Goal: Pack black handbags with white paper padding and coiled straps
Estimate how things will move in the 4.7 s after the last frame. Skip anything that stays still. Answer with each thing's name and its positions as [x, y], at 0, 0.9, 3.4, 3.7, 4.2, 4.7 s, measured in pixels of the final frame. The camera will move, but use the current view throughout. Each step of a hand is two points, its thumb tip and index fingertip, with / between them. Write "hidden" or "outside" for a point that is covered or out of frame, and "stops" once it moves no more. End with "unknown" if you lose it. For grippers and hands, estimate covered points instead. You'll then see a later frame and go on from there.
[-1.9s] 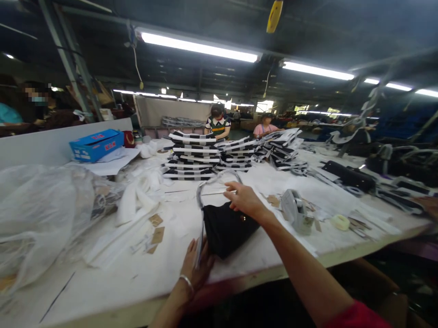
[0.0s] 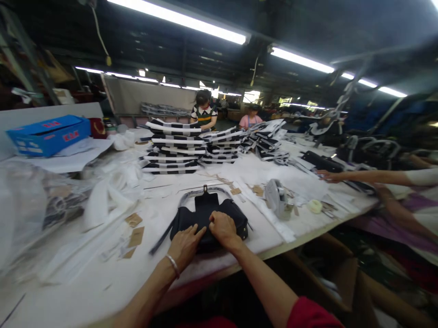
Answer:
left hand: [197, 244]/[206, 228] [205, 246]/[210, 228] [209, 246]/[222, 235] [213, 250]/[220, 234] [205, 256]/[212, 244] [194, 240]/[197, 236]
right hand: [215, 223]/[212, 221] [215, 246]/[216, 222] [241, 169]/[237, 168] [214, 228]/[207, 225] [207, 235]/[203, 234] [215, 227]/[210, 221]

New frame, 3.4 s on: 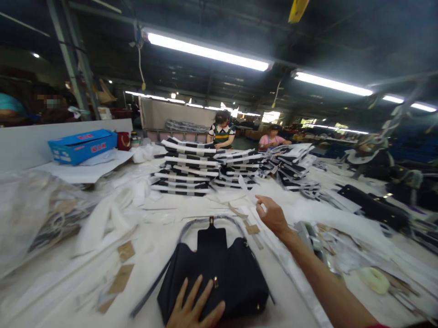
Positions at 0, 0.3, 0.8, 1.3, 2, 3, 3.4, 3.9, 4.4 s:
black handbag: [213, 278] [206, 275] [204, 283] [208, 279] [212, 277] [214, 277] [212, 281] [215, 280] [215, 278]
thin white paper sheet: hidden [212, 267] [215, 277] [214, 271] [217, 264] [218, 268] [215, 270] [216, 267] [216, 266]
left hand: [208, 319]/[228, 309] outside/[224, 305] outside/[211, 326] [187, 313]/[191, 305] [220, 324]/[214, 299] outside/[216, 306] [212, 302]/[215, 309] [212, 302]/[219, 290] [208, 325]/[221, 289]
right hand: [260, 205]/[254, 201] [217, 297]/[207, 287] [206, 305]/[201, 300] [219, 294]/[212, 279] [216, 293]/[208, 278] [215, 299]/[212, 288] [216, 303]/[216, 303] [215, 326]/[216, 311] outside/[220, 307]

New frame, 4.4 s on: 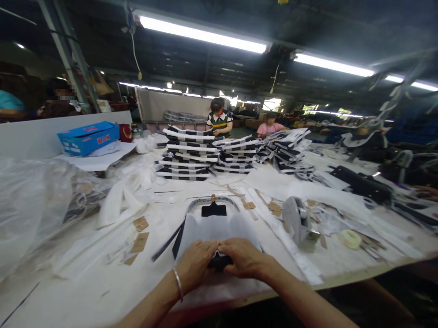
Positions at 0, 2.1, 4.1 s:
thin white paper sheet: [216, 231] [219, 233] [217, 240]
white foam padding strip: hidden [237, 160] [260, 203]
left hand: [211, 270]/[221, 246] [215, 259]/[226, 249] unknown
right hand: [226, 270]/[220, 257] [241, 163]/[241, 160] [216, 212]/[211, 203]

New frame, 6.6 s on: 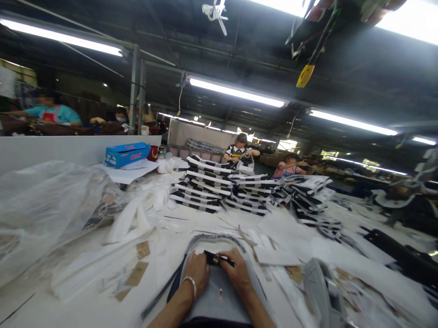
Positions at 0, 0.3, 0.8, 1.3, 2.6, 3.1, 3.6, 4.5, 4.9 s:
black handbag: [216, 292] [215, 299] [217, 298] [219, 296] [218, 299] [218, 297] [222, 289] [220, 290] [221, 284]
thin white paper sheet: [219, 287] [218, 297] [220, 301] [219, 300] [218, 291] [220, 292] [224, 286] [224, 284] [224, 278]
white foam padding strip: [276, 256] [276, 256] [276, 256] [276, 256] [276, 256] [276, 256] [277, 257] outside outside
left hand: [205, 264]/[207, 261] [199, 268]/[205, 254] [198, 267]/[208, 257] [199, 266]/[208, 259] outside/[226, 317] outside/[229, 311] outside/[232, 325] outside/[230, 318] [225, 304]/[228, 311]
right hand: [222, 259]/[219, 255] [223, 270]/[216, 261] [224, 287]/[218, 282] [224, 298]/[218, 298] [223, 304]/[218, 307] [229, 284]/[225, 286] [265, 264]/[263, 255] outside outside

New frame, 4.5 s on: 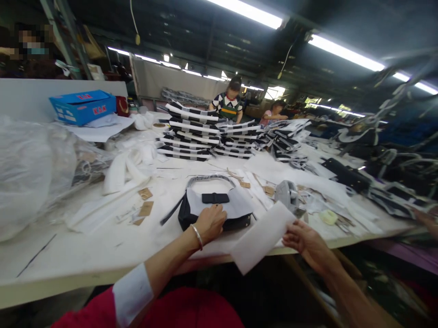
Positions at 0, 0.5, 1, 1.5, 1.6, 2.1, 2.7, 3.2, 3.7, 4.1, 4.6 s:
white foam padding strip: [264, 238] [223, 234] [226, 243] [221, 243] [221, 243] [221, 243] [221, 243] [221, 243] [217, 246] [244, 255] [220, 236]
left hand: [222, 225]/[224, 220] [219, 213]/[222, 217] [216, 213]/[220, 211] [215, 215]/[220, 204] [212, 220]/[218, 203] [199, 219]/[215, 209] [204, 217]/[218, 211] [202, 219]/[220, 212] [203, 218]/[219, 212] [203, 218]/[219, 213] [206, 220]/[219, 212]
right hand: [285, 224]/[288, 224] [240, 238]/[245, 239] [254, 244]/[262, 248] [229, 224]/[224, 206] [230, 222]/[226, 208] [233, 220]/[224, 213] [224, 221]/[224, 215] [228, 219]/[219, 215] [230, 261]/[223, 239] [245, 243]/[242, 243] [219, 235]/[226, 241]

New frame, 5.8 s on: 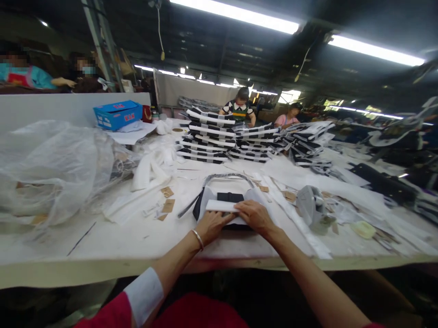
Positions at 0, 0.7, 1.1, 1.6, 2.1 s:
left hand: [220, 222]/[237, 212] [229, 227]/[232, 219] [230, 224]/[230, 210] stops
right hand: [238, 211]/[233, 207] [235, 219]/[227, 215] [240, 235]/[235, 213] [240, 236]/[236, 214] [256, 226]/[253, 213]

